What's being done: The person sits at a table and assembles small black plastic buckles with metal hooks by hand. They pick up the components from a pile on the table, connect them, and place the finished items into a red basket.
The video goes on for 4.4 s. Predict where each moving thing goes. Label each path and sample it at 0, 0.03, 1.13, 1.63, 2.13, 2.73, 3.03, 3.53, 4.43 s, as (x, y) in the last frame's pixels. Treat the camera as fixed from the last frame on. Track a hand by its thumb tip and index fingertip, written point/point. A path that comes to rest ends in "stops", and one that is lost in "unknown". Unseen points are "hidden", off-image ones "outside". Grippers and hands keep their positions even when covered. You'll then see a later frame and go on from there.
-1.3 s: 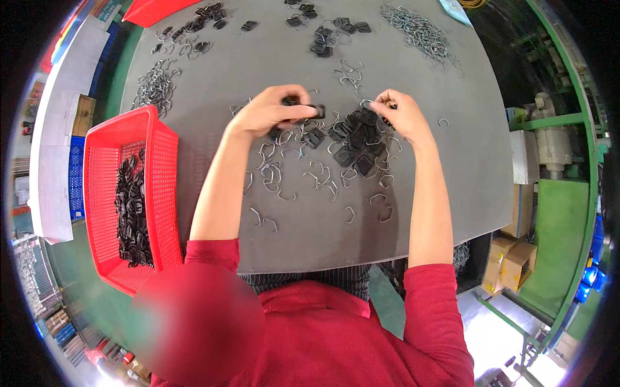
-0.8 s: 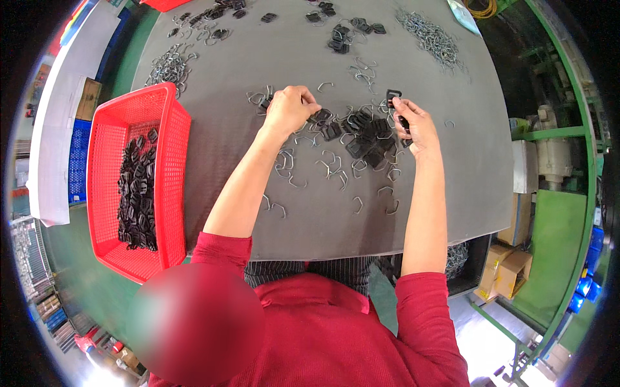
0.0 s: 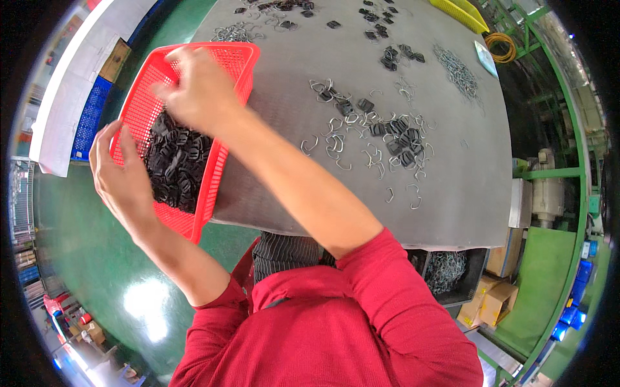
handful of black plastic buckles: (327, 94) (327, 94) (331, 107) (359, 113) (368, 118) (377, 123) (382, 126) (391, 99) (394, 86)
handful of black plastic buckles: hidden hidden (421, 123) (411, 131) (405, 116) (414, 131) (435, 144) (441, 144) (422, 160)
left hand: (131, 123)/(127, 116) (140, 115)/(136, 107) (350, 94)/(345, 100) (360, 103)/(359, 106) (394, 126)/(383, 116) (403, 139)/(393, 132) (398, 134)/(393, 134) (394, 114)/(383, 105) (397, 87)/(390, 81)
right hand: (172, 80)/(189, 66) (190, 74)/(205, 61) (413, 108)/(408, 112) (399, 130)/(405, 129) (403, 123)/(409, 121) (413, 131)/(416, 126) (423, 131)/(423, 132) (438, 138)/(433, 134) (411, 159)/(413, 158)

